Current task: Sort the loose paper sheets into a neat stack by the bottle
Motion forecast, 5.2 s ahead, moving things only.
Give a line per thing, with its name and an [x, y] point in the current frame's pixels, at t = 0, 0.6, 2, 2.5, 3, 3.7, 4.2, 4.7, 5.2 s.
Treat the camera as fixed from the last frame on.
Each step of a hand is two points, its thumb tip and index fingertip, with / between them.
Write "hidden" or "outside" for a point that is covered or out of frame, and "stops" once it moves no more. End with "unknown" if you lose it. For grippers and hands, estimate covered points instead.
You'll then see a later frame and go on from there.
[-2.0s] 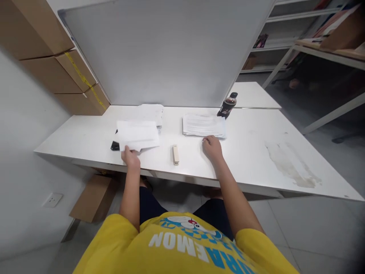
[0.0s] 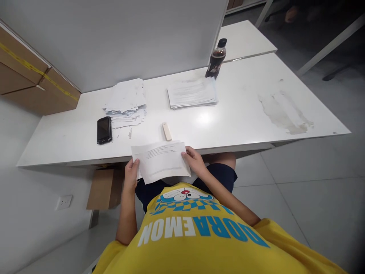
white printed paper sheets: [161, 161] [198, 135] [183, 125] [186, 125] [191, 127] [192, 152] [197, 151] [196, 148] [198, 148]
left hand: [139, 159]/[139, 156] [161, 131]/[160, 135] [162, 139]/[159, 133] [167, 136]/[162, 131] [169, 137]/[167, 132] [164, 158]/[165, 156] [169, 152]/[172, 148] [171, 153]/[171, 145] [172, 148]/[171, 135]
right hand: [182, 153]/[179, 150] [235, 133]/[243, 119] [201, 125]/[220, 102] [211, 120]/[210, 116] [209, 128]/[206, 123] [215, 152]/[213, 147] [220, 149]/[217, 144] [216, 143]/[220, 133] [218, 144]/[218, 136]

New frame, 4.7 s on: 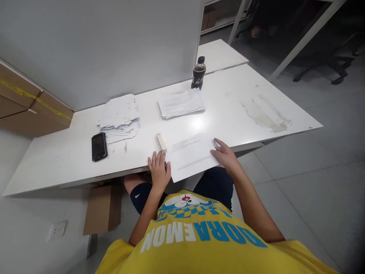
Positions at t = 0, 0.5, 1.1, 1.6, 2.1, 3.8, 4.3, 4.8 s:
white printed paper sheets: [192, 156] [194, 155] [193, 155] [185, 105] [176, 107] stops
white paper sheets with faint handwriting: hidden hidden hidden hidden hidden [127, 111] [141, 115] [177, 144]
left hand: [169, 163]/[167, 155] [168, 158]/[166, 145] [167, 157]/[167, 147] [168, 149]/[161, 132] [169, 151]/[163, 136] [124, 128]/[121, 122] [135, 134]/[135, 129] [161, 156]/[166, 153]
right hand: [210, 149]/[213, 139] [212, 150]/[211, 142] [211, 149]/[209, 143] [206, 106]/[206, 103] [198, 103]/[197, 103] [191, 113]/[194, 107] [194, 112]/[195, 108] unknown

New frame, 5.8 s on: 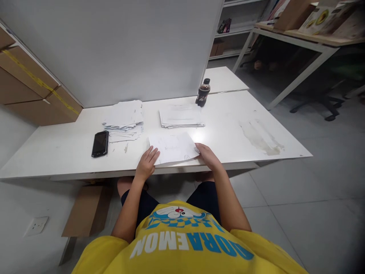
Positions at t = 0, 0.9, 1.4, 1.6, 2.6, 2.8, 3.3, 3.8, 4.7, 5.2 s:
white paper sheets with faint handwriting: [173, 148] [175, 146] [176, 146] [176, 147] [176, 177] [182, 169] [188, 165] [188, 161] [180, 118] [180, 116]
left hand: [150, 162]/[161, 152] [148, 153]/[143, 141] [154, 151]/[153, 151] [155, 153]/[154, 153] [158, 178]/[158, 184] [159, 173]/[160, 177] [166, 165]/[164, 153] [163, 161]/[164, 150] [162, 159]/[161, 148] [141, 141]/[146, 138]
right hand: [195, 144]/[192, 146] [194, 146]/[194, 151] [197, 148]/[194, 148] [196, 148]/[193, 148] [200, 181]/[195, 174] [206, 173]/[202, 165] [212, 163]/[211, 156] [212, 158]/[208, 154] [194, 128]/[199, 122] [200, 129]/[198, 125]

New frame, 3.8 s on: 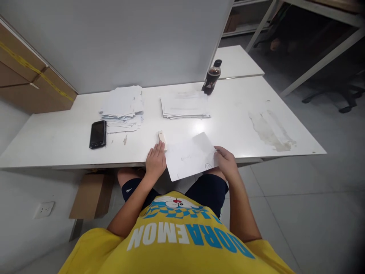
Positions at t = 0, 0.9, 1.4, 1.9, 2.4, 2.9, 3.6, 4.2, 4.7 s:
white paper sheets with faint handwriting: [190, 156] [183, 107] stops
white paper sheets with letterhead: hidden hidden hidden hidden [124, 107] [147, 134] [190, 146] [196, 135] [194, 140]
left hand: [163, 154]/[164, 143] [162, 152]/[161, 140] [139, 133]/[145, 129] [124, 113]/[118, 109] [118, 109]/[117, 109] [131, 136]/[134, 136] [176, 158]/[175, 145] [182, 153]/[178, 142] [182, 155]/[182, 148]
right hand: [215, 152]/[211, 148] [197, 119]/[203, 112] [204, 120]/[201, 115] [200, 120]/[199, 113] [200, 119]/[200, 111] [188, 122]/[186, 115] [208, 120]/[201, 117] [221, 127]/[211, 128] [217, 127]/[208, 126]

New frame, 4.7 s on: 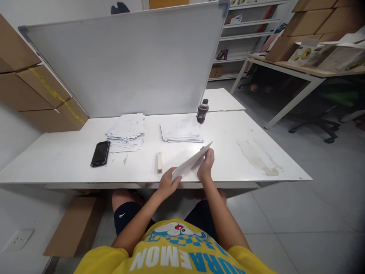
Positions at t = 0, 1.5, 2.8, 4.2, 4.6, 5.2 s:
white paper sheets with letterhead: [191, 162] [184, 184] [186, 152] [183, 132] stops
white paper sheets with printed table: hidden hidden hidden [135, 127] [136, 123] [140, 114]
left hand: [180, 176]/[180, 169] [158, 184]/[158, 179] [156, 164]/[160, 165] [159, 165]/[164, 159] [160, 165]/[164, 157] [156, 161]/[158, 153]
right hand: [210, 151]/[203, 150] [207, 181]/[204, 179] [206, 150]/[203, 143] [142, 131]/[148, 129] unknown

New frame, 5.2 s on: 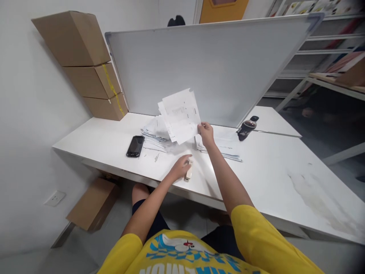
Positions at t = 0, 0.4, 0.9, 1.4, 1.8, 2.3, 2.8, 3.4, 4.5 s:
white paper sheets with printed table: [182, 114] [185, 132] [172, 143] [156, 150] [168, 156] [235, 171] [224, 180] [215, 194] [247, 148]
left hand: [188, 164]/[192, 156] [170, 144]/[174, 142] [163, 148]/[165, 148] [149, 160]/[151, 160] [166, 169]/[164, 164] [206, 177]/[199, 163] [202, 182]/[194, 168] [204, 167]/[204, 164] [198, 162]/[202, 162]
right hand: [198, 125]/[199, 125] [204, 142]/[204, 141] [194, 152]/[191, 143] [178, 135]/[180, 128] [188, 164]/[184, 157] [253, 184]/[248, 181] [245, 187]/[241, 182] [234, 202]/[231, 195] [265, 160]/[264, 155]

